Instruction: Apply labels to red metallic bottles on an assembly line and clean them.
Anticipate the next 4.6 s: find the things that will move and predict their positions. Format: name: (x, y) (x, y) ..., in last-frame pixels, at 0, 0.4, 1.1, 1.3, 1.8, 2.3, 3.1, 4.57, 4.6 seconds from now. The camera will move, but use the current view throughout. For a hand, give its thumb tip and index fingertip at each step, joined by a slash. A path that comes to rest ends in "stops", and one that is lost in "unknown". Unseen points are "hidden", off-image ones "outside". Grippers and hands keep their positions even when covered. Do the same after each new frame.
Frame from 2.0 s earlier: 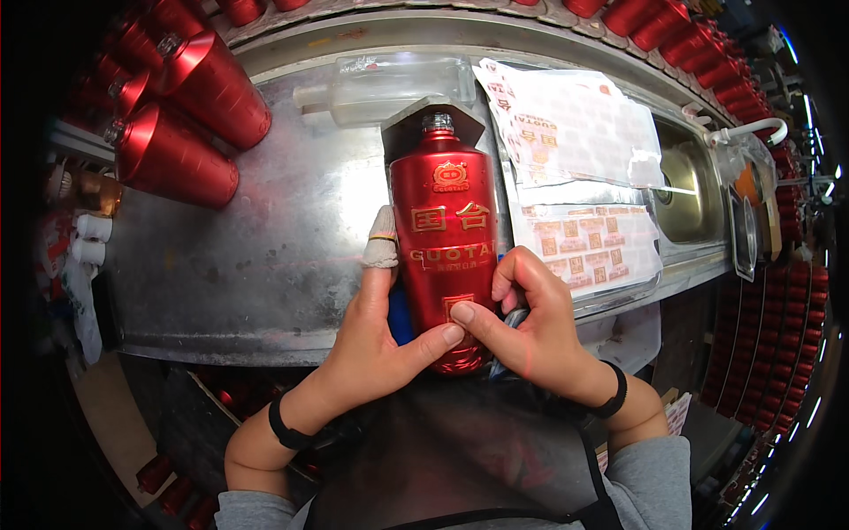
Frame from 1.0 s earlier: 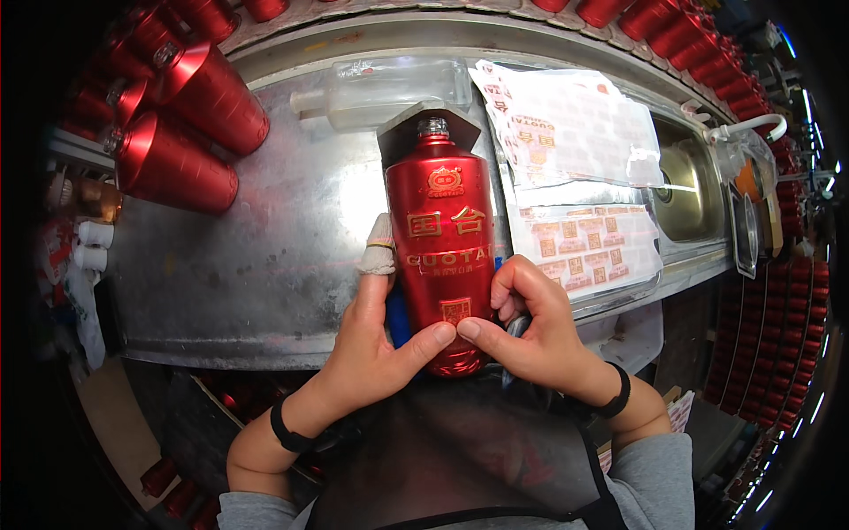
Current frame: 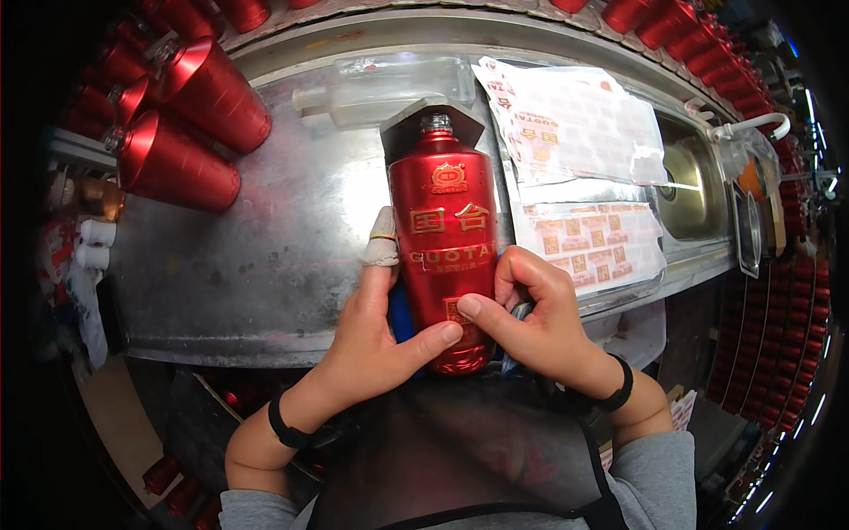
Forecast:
blue scraper: (521, 310) (525, 311) (528, 327) (528, 326) (526, 326) (521, 329) (478, 356) (535, 306) (538, 306)
left hand: (453, 326)/(396, 215) (460, 305)/(411, 209) (439, 332)/(388, 223) (434, 328)/(389, 226) (440, 337)/(393, 224) (446, 338)/(390, 221) (433, 336)/(396, 226) (454, 328)/(459, 280) (455, 329)/(461, 283)
right hand: (468, 297)/(505, 302) (473, 300)/(505, 301) (476, 334)/(505, 314) (480, 329)/(508, 314) (474, 334)/(504, 312) (511, 340)/(518, 314) (502, 381)/(486, 373) (529, 303)/(549, 286) (529, 307)/(549, 288)

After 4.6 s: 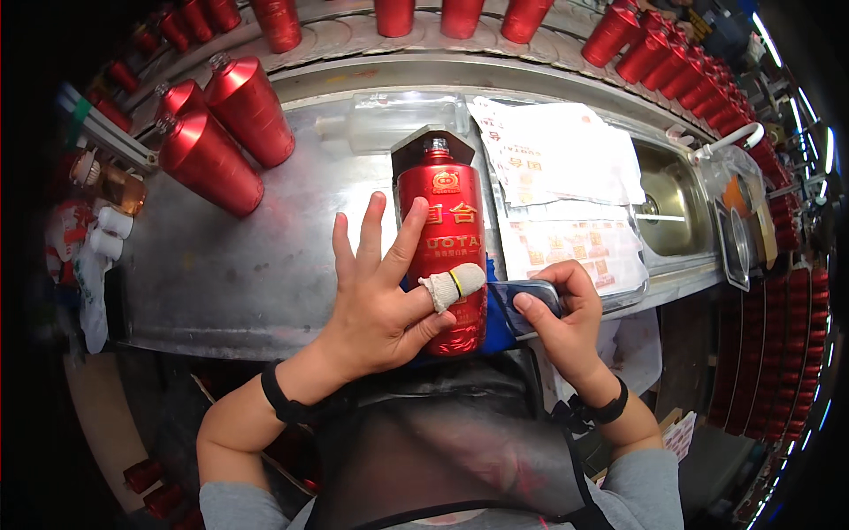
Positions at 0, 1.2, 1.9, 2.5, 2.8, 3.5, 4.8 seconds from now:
red bottle with gold lettering: (443, 246) (444, 244) (444, 244) (444, 244) (444, 244) (463, 270) outside
blue scraper: (525, 298) (523, 312) (440, 289) (527, 283) (538, 272) hidden hidden
left hand: (451, 312)/(457, 275) (414, 346)/(418, 313) (403, 347)/(406, 307) (432, 333)/(440, 289) (457, 334)/(469, 300) (436, 167)/(455, 192) outside
right hand: (517, 299)/(534, 283) (516, 307)/(533, 298) (456, 331)/(450, 317) (518, 280)/(534, 272) (536, 268)/(547, 255) (490, 369)/(492, 312) (357, 124)/(330, 107)

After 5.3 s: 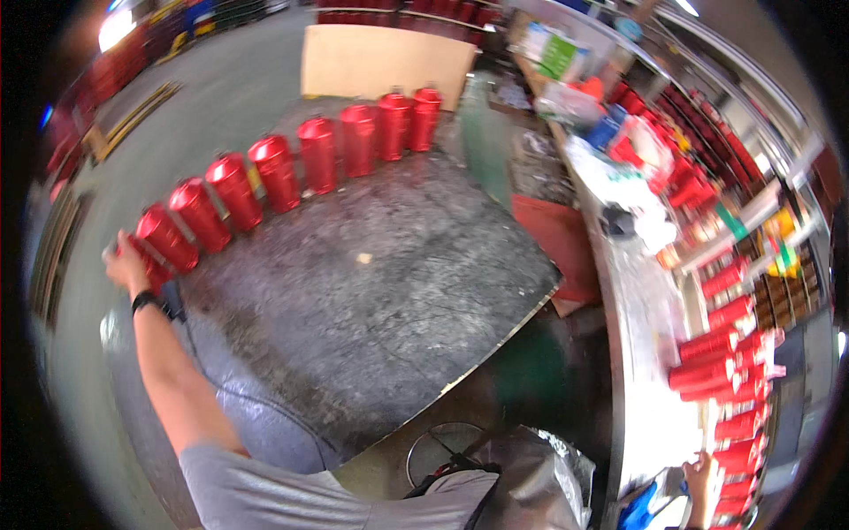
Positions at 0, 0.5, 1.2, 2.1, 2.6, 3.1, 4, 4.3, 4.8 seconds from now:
red metallic bottle: (700, 375) (700, 375) (702, 358) (629, 502) (623, 493) (614, 491) stops
red metallic bottle: hidden hidden (775, 447) (775, 447) (775, 447) (775, 447) (746, 471) (744, 479) (768, 410)
blue scraper: hidden hidden hidden hidden hidden (706, 498) (717, 496) (715, 515) (724, 469)
left hand: (122, 229)/(116, 243) (260, 142)/(254, 132) (709, 372)/(726, 337) (684, 499)/(672, 485) (679, 493)/(672, 475) (692, 446)/(691, 426) (701, 429)/(705, 416) (708, 423)/(713, 410) (728, 435)/(753, 386)
right hand: (687, 466)/(700, 454) (663, 474)/(676, 463) (652, 525)/(661, 520) outside/(670, 517) outside/(667, 508) (723, 476)/(734, 484) (731, 478)/(734, 492) (732, 492)/(733, 503) (739, 431)/(760, 402)

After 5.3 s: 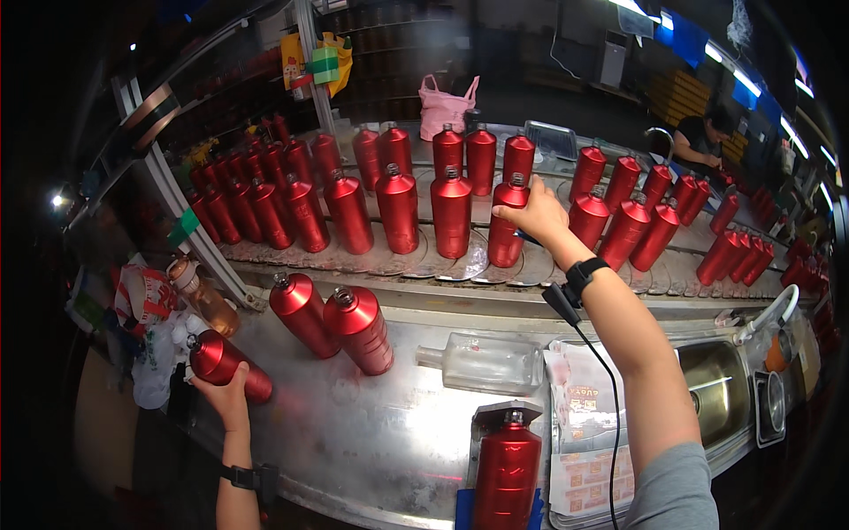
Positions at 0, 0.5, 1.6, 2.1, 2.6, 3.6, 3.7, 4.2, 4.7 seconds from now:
red metallic bottle: (229, 367) (227, 362) (188, 316) stops
red metallic bottle: (508, 223) (539, 228) (300, 396) (230, 409) (214, 393) (185, 358) stops
red metallic bottle: (451, 215) (451, 215) (451, 215) (588, 233) (612, 255) (207, 343) (203, 340) (215, 346) (219, 334)
blue scraper: (525, 236) (555, 240) (556, 257) (611, 238) (649, 262) hidden hidden (519, 452) (525, 420)
gold lettering decal: (581, 401) (581, 401) (581, 401) (581, 401) (581, 401) (581, 401) (581, 401) (581, 401) (550, 407)
left hand: (238, 362)/(198, 355) (232, 356)/(198, 354) (318, 411)/(252, 359) (233, 405)/(194, 395) (217, 388)/(179, 382) (248, 371)/(210, 325) (231, 355)/(193, 323) (219, 340)/(188, 326) (210, 367)/(180, 340)
right hand: (499, 212)/(540, 177) (533, 210)/(566, 198) (533, 220)/(571, 180) (594, 204)/(627, 203) (631, 224)/(658, 222) (245, 372)/(245, 286) (288, 334)/(300, 281) (503, 407)/(506, 395) (511, 410)/(521, 403)

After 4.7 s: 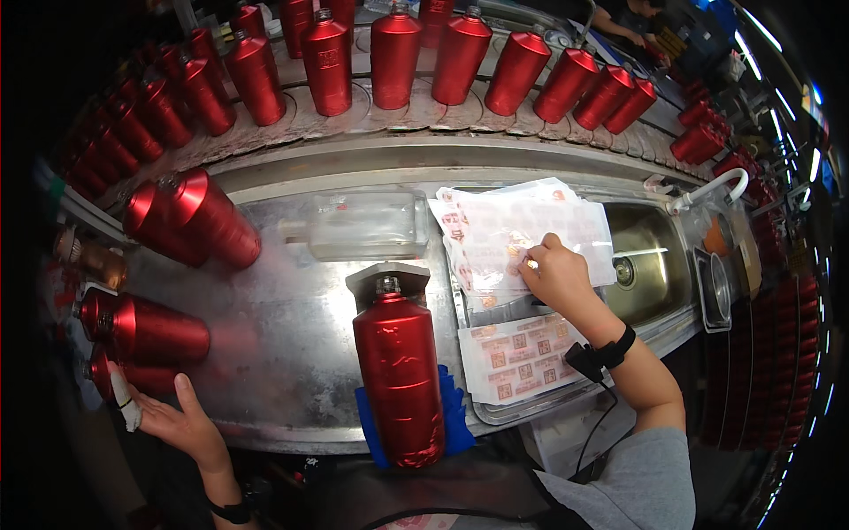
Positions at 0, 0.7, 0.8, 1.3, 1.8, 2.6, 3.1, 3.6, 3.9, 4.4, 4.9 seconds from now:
red metallic bottle: (399, 375) (399, 375) (399, 375) (399, 375) (399, 375) (399, 375) (387, 355) (388, 356) (383, 353) stops
blue scraper: (553, 276) (530, 240) (542, 235) (579, 246) (577, 221) (624, 276) (565, 312) hidden hidden hidden hidden
gold lettering decal: (519, 254) (510, 229) (520, 227) (548, 224) (560, 204) (606, 257) (522, 281) (402, 347) (399, 344) stops
right hand: (526, 267)/(532, 258) (512, 209)/(533, 196) (526, 207)/(547, 196) (564, 219)/(582, 191) (572, 193)/(579, 195) (613, 253)/(619, 255) (533, 273)/(541, 267) (388, 314)/(393, 296) (378, 306)/(388, 289) (372, 305)/(390, 287) (383, 319)/(412, 289)

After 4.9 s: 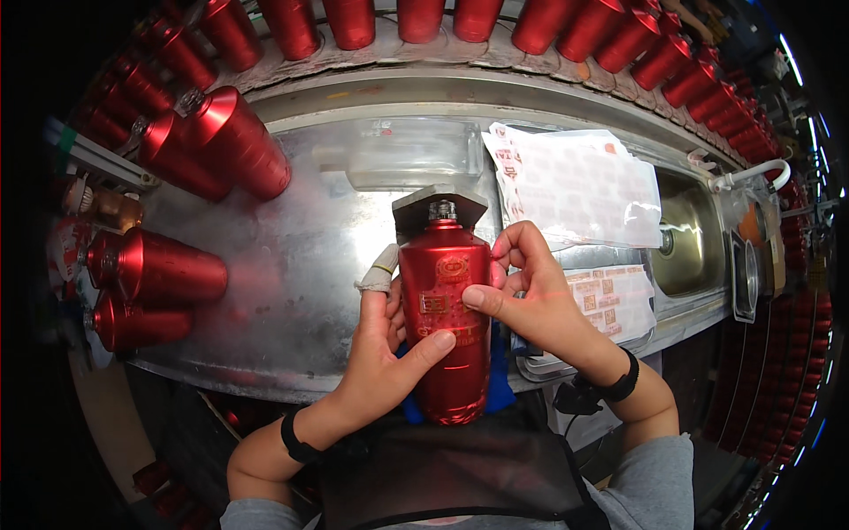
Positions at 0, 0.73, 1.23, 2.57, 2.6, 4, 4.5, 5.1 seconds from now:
left hand: (450, 334)/(398, 251) (451, 329)/(399, 245) (453, 326)/(399, 240) (447, 332)/(398, 244) (448, 334)/(399, 245) (442, 298)/(403, 225) (445, 297)/(406, 225) (455, 298)/(413, 222)
right hand: (465, 292)/(498, 255) (456, 283)/(494, 255) (454, 270)/(496, 251) (464, 317)/(490, 261) (461, 324)/(489, 262) (462, 304)/(484, 254) (460, 300)/(481, 253) (458, 299)/(477, 253)

